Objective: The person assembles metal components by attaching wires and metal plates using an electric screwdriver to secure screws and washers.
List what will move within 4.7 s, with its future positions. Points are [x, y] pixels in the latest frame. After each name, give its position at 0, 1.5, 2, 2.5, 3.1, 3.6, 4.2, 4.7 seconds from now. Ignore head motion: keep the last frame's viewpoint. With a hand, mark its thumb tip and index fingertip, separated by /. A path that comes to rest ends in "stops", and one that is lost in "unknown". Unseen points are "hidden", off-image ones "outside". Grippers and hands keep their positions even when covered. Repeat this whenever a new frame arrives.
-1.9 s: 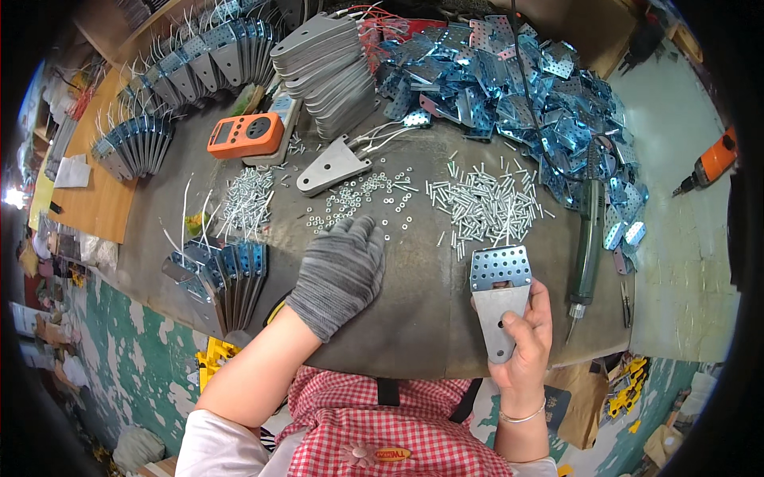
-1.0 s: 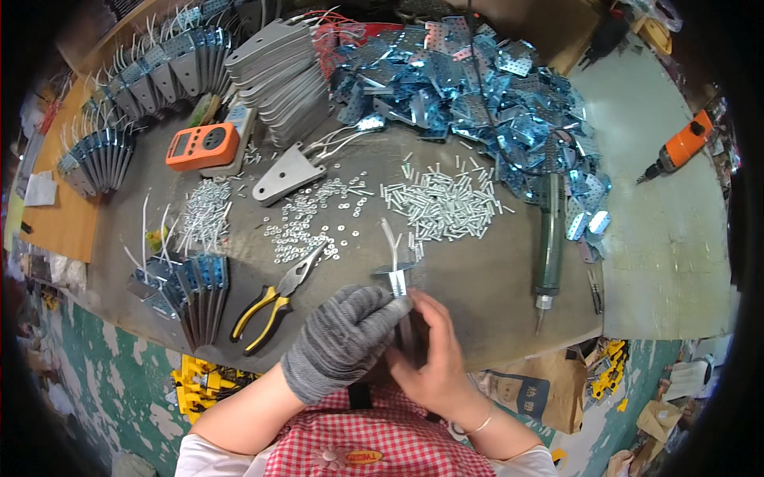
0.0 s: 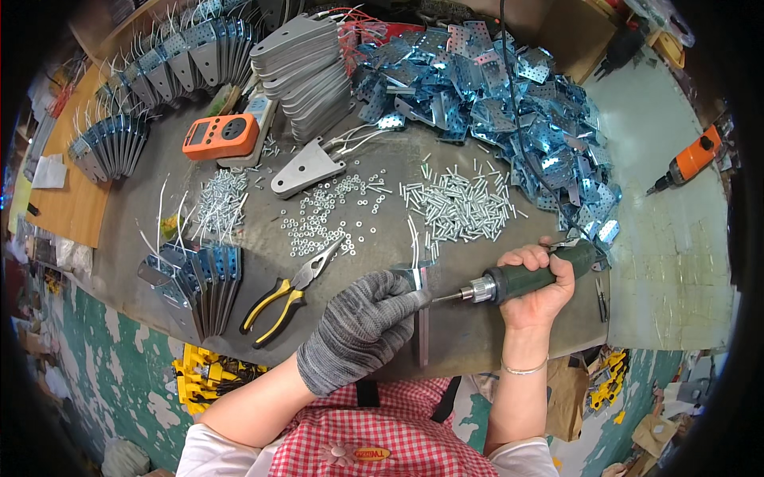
grey heating plate with blue brackets and wires: [423, 310] [398, 316] [411, 311] stops
dark green electric screwdriver: [528, 277] [506, 280] [512, 275] [513, 276] [524, 306] [524, 300] stops
left hand: [406, 320]/[432, 295] [399, 288]/[365, 247] [395, 363]/[399, 339] [356, 273]/[356, 258] [396, 330]/[396, 319] [398, 336]/[398, 321] stops
right hand: [557, 259]/[551, 240] [538, 262]/[531, 237] [541, 259]/[535, 234] [538, 258]/[534, 235] [552, 293]/[550, 271] [551, 287]/[548, 264] [549, 284]/[546, 263] [547, 282]/[543, 259]

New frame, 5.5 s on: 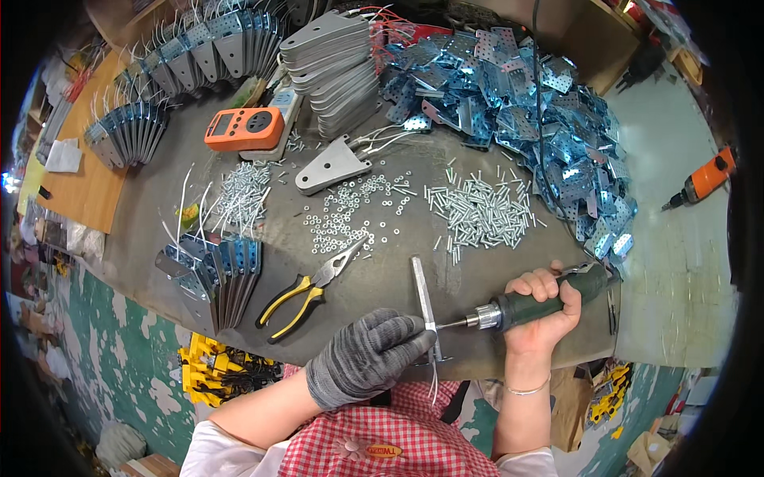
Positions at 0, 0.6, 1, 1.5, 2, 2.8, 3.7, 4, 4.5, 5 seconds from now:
grey heating plate with blue brackets and wires: [426, 310] [472, 341] hidden hidden hidden hidden hidden hidden hidden hidden
dark green electric screwdriver: [542, 301] [575, 264] [556, 263] stops
stack of assembled heating plates: [217, 275] [217, 275] [219, 287] [255, 285] [158, 211] [164, 113] [154, 124] stops
clear plastic tray with green fruit: [187, 217] [187, 217] [187, 217] [187, 217] [187, 217] [187, 217] [187, 217] [195, 214] [132, 307] [139, 324]
left hand: [411, 352]/[432, 336] [405, 346]/[419, 318] [246, 309]/[153, 297] [180, 274]/[227, 254] [125, 237]/[160, 206] [166, 147]/[167, 143] [183, 156]/[173, 155] [174, 170]/[166, 163] [122, 309]/[163, 286] [139, 436]/[135, 409]
right hand: [567, 285]/[564, 265] [562, 278]/[575, 241] [517, 278]/[535, 243] [223, 341]/[260, 277] [154, 287]/[145, 260] [161, 138]/[161, 134] [148, 157]/[163, 143] [225, 230]/[201, 184] [170, 333]/[130, 266] [96, 380]/[79, 351]

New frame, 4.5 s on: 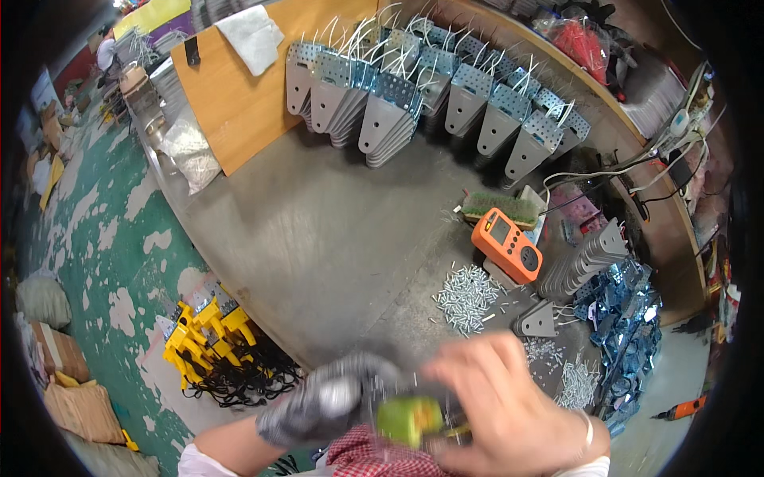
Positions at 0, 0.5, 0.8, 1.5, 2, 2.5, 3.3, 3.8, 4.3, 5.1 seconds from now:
clear plastic tray with green fruit: [412, 417] [426, 441] [434, 454] outside [403, 320] [395, 317] stops
left hand: [344, 392]/[397, 372] outside outside outside [367, 387]/[365, 372] [491, 387]/[507, 366] [389, 449]/[382, 439] [393, 451]/[395, 445] [332, 418]/[338, 416] [374, 467]/[379, 438]
right hand: [438, 444]/[432, 368] outside outside outside/[468, 464] [411, 349]/[424, 293] [512, 412]/[524, 387] [446, 464]/[450, 457] [429, 452]/[434, 448] [346, 452]/[347, 446] [351, 428]/[329, 427]

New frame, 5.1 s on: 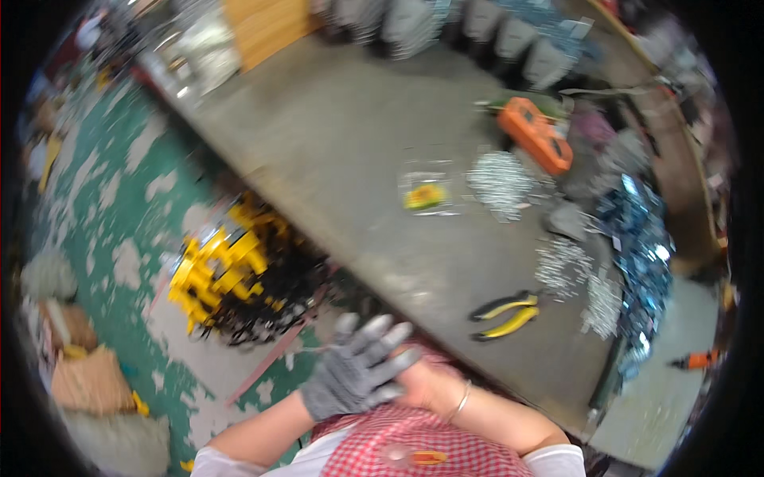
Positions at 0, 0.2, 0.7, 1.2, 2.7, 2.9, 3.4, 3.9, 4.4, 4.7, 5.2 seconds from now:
grey triangular heating plate with white wires: [568, 221] [568, 221] [563, 224] [577, 303] [543, 350] [543, 354] [544, 342] [552, 330] [550, 325] [555, 322] [565, 344]
blue perforated metal bracket: hidden hidden hidden hidden [569, 352] [575, 345] [550, 322] [557, 303] [557, 299] [562, 297] [574, 320]
small silver screw: hidden hidden hidden hidden hidden hidden hidden hidden hidden [584, 322] [580, 339]
left hand: [402, 388]/[408, 349] [376, 328]/[364, 302] [557, 223]/[569, 197] [593, 335]/[576, 284] [550, 360]/[537, 335] [554, 371]/[537, 338] [554, 321]/[533, 320] [561, 298]/[539, 307] [556, 296]/[535, 300] [560, 296]/[541, 297] [567, 319]/[556, 332]
right hand: [373, 343]/[347, 346] [443, 400]/[405, 381] [582, 353]/[586, 335] [613, 273]/[614, 270] [575, 357]/[582, 351] [582, 352]/[589, 348] [577, 329]/[581, 312] [585, 283]/[588, 278] [574, 271]/[578, 260] [584, 327]/[588, 319] [577, 347]/[587, 334]

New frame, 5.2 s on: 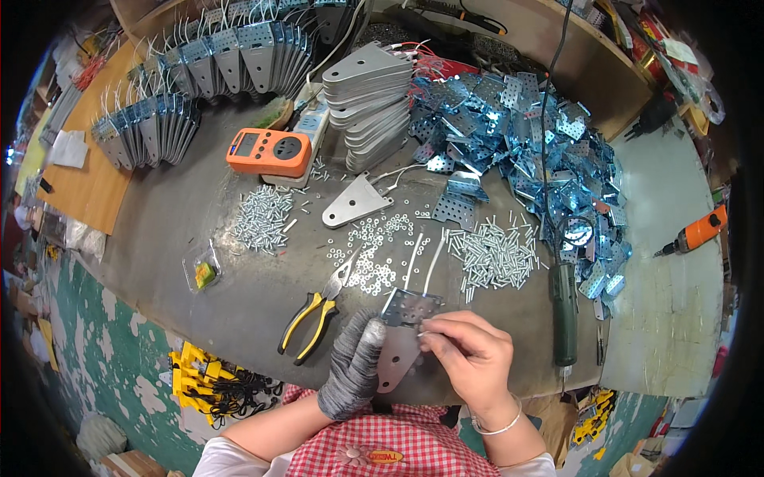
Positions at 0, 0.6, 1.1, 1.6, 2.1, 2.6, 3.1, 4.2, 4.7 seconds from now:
grey triangular heating plate with white wires: [400, 347] [409, 368] [461, 346] [451, 333] [453, 338] [460, 338] [460, 336] [450, 344] [437, 343]
blue perforated metal bracket: [412, 310] [428, 332] [463, 317] [452, 303] [454, 307] [460, 308] [459, 306] [446, 315] [431, 313]
blue perforated metal bracket: [466, 186] [466, 186] [466, 186] [466, 186] [466, 186] [466, 186] [447, 174] [433, 326] [398, 350]
yellow and black pliers: [320, 305] [320, 305] [326, 305] [286, 279] stops
left hand: [377, 321]/[400, 330] [400, 353]/[406, 344] [332, 317]/[307, 281] [365, 322]/[369, 302] [441, 189]/[446, 174] [435, 199]/[427, 183] [427, 164]/[425, 156] [397, 304]/[404, 289] [377, 343]/[375, 324]
right hand: [424, 342]/[426, 325] [410, 357]/[421, 347] [456, 364]/[478, 329] [447, 347]/[464, 318] [445, 353]/[467, 327] [452, 352]/[474, 328] [452, 349]/[473, 325] [448, 356]/[469, 332] [434, 355]/[448, 331]

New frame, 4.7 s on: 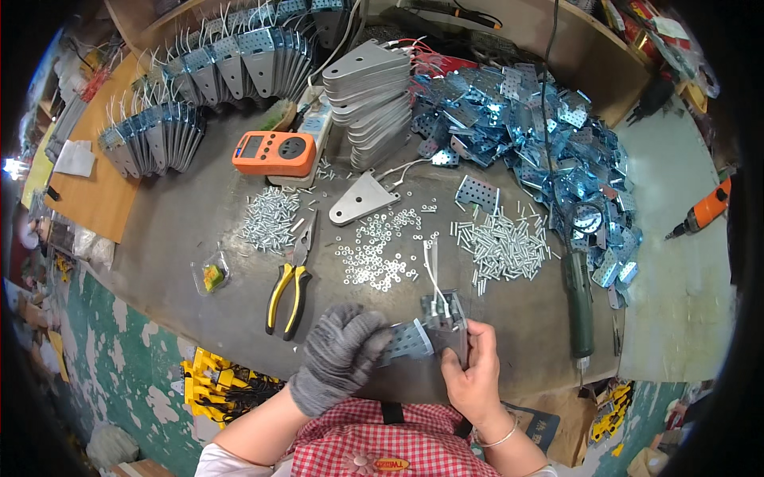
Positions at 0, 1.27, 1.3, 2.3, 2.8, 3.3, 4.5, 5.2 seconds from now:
dark green electric screwdriver: [578, 303] [578, 303] [578, 303] [580, 300] [547, 307] [545, 307] [539, 312] [532, 312]
grey triangular heating plate with white wires: [449, 336] [464, 349] [462, 349] [441, 351] [441, 352] [442, 352] [419, 380] [427, 341]
blue perforated metal bracket: [407, 341] [465, 312] [464, 313] [438, 314] [439, 314] [441, 314] [390, 391] [423, 377]
left hand: [387, 337]/[383, 318] [399, 283]/[399, 271] [398, 284]/[398, 273] [428, 358]/[452, 331] [424, 356]/[449, 333] [425, 353]/[450, 334] [393, 427]/[399, 376] [359, 307]/[359, 288]
right hand: [446, 349]/[459, 323] [468, 354]/[479, 323] [465, 354]/[478, 325] [563, 315]/[580, 291] [568, 294]/[565, 274] [565, 294]/[564, 276] [558, 300]/[555, 278] [549, 301]/[546, 274]

